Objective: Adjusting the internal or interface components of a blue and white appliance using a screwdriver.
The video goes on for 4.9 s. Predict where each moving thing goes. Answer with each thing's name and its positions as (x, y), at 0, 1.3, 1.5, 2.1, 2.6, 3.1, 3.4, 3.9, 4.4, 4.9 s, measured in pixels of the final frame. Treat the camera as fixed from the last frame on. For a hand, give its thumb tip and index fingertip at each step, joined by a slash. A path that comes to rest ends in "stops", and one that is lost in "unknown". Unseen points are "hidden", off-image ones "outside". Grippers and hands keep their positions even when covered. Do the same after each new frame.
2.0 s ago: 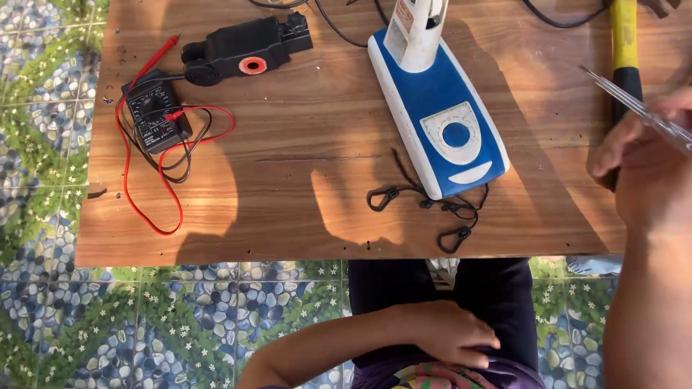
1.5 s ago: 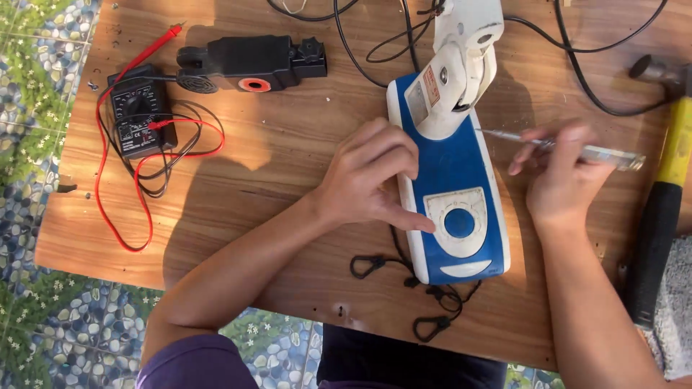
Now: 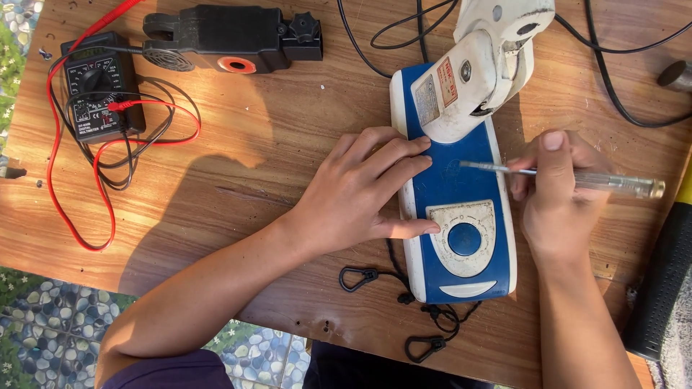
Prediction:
clear-handled tester screwdriver: (573, 179) (578, 192) (593, 198) (649, 179) (681, 163) (635, 244) (587, 240) (529, 194) (513, 205) (514, 205)
left hand: (439, 231)/(426, 162) (437, 230)/(426, 163) (437, 230)/(425, 165) (420, 254)/(423, 170) (422, 250)/(426, 174) (428, 236)/(397, 171) (422, 242)/(371, 198) (422, 246)/(378, 200) stops
right hand: (549, 134)/(513, 169) (559, 145)/(515, 172) (584, 153)/(532, 176) (667, 150)/(634, 131) (631, 135)/(612, 133) (645, 183)/(581, 179) (554, 181)/(523, 186) (460, 149)/(456, 185) (443, 162)/(450, 193) (448, 159)/(461, 200)

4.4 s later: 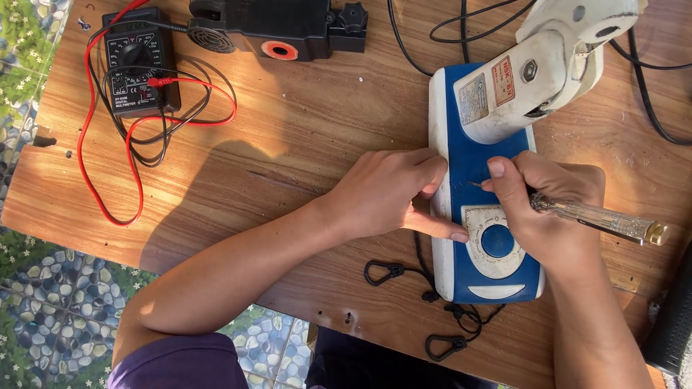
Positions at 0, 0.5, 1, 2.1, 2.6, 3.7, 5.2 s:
right hand: (494, 161)/(494, 194) (500, 159)/(505, 201) (499, 158)/(501, 197) (494, 158)/(508, 206) (501, 156)/(504, 199) (504, 160)/(490, 188) (499, 160)/(507, 204)

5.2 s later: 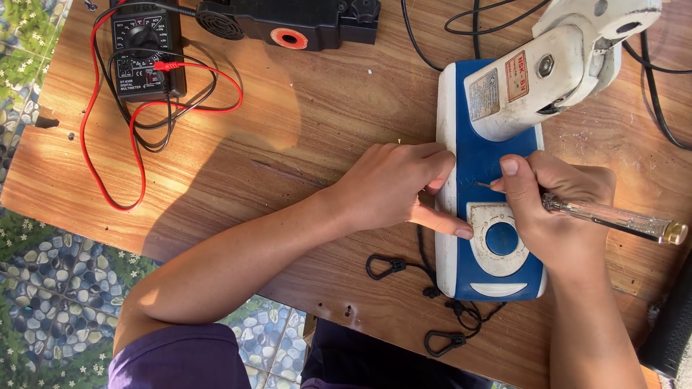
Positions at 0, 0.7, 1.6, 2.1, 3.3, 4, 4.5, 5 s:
clear-handled tester screwdriver: (575, 209) (580, 207) (589, 200) (591, 195) (577, 198) (583, 201) (580, 196) (591, 212)
right hand: (510, 157)/(515, 201) (512, 159)/(496, 184) (526, 151)/(504, 187) (530, 145)/(509, 179) (516, 144)/(503, 175) (520, 145)/(505, 177) (527, 136)/(520, 179) (530, 152)/(510, 180)

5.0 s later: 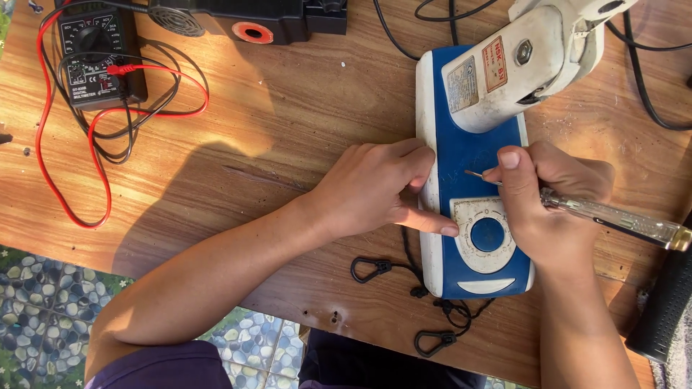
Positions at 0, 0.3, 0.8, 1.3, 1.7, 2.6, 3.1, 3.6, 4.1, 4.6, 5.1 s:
clear-handled tester screwdriver: (575, 205) (562, 201) (555, 194) (563, 197) (562, 199) (568, 200) (563, 201) (565, 189) (561, 201) (565, 194) (559, 199)
right hand: (510, 145)/(492, 174) (496, 144)/(490, 179) (487, 142)/(484, 172) (502, 138)/(491, 176) (493, 141)/(483, 171) (507, 140)/(490, 173) (496, 140)/(500, 189) (503, 132)/(492, 166) (488, 148)/(486, 181) (496, 141)/(488, 175) (486, 148)/(483, 179)

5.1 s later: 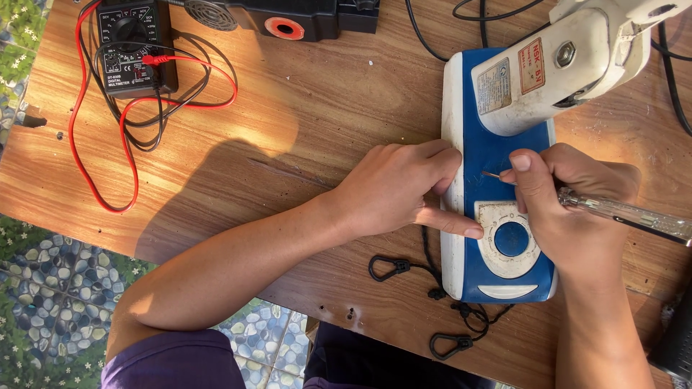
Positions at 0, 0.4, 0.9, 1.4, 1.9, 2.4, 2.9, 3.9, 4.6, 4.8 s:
clear-handled tester screwdriver: (591, 205) (601, 205) (590, 215) (585, 213) (584, 210) (589, 209) (597, 208) (591, 208) outside (672, 217)
right hand: (517, 150)/(511, 181) (556, 146)/(527, 162) (516, 157)/(509, 184) (507, 157)/(506, 187) (507, 155)/(506, 184) (513, 152)/(503, 178) (520, 152)/(505, 174) (520, 151)/(507, 178) outside/(670, 126) (653, 167)/(634, 186)

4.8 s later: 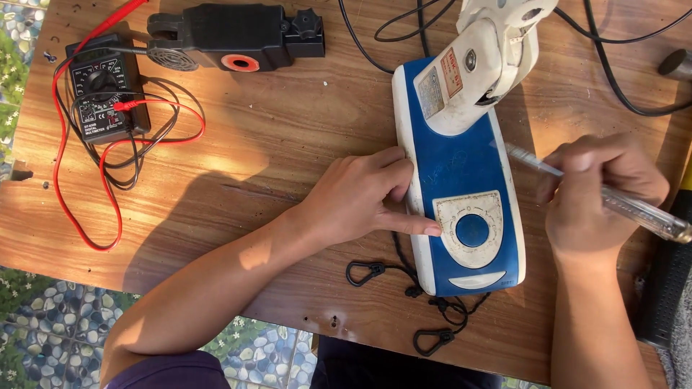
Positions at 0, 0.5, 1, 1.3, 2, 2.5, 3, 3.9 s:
clear-handled tester screwdriver: (597, 191) (525, 194) (548, 189) (644, 151) (614, 160) (612, 167) (619, 159) (601, 173)
left hand: (434, 234)/(391, 196) (433, 235)/(390, 198) (433, 234)/(390, 199) (439, 237)/(421, 158) (435, 226)/(445, 175) (430, 235)/(435, 186) (416, 247)/(438, 167) (439, 257)/(465, 155)
right hand: (572, 148)/(563, 168) (484, 152)/(467, 175) (525, 138)/(489, 166) (629, 128)/(639, 100) (605, 137)/(609, 104) (604, 138)/(607, 109) (603, 139)/(604, 109) (587, 149)/(589, 120)

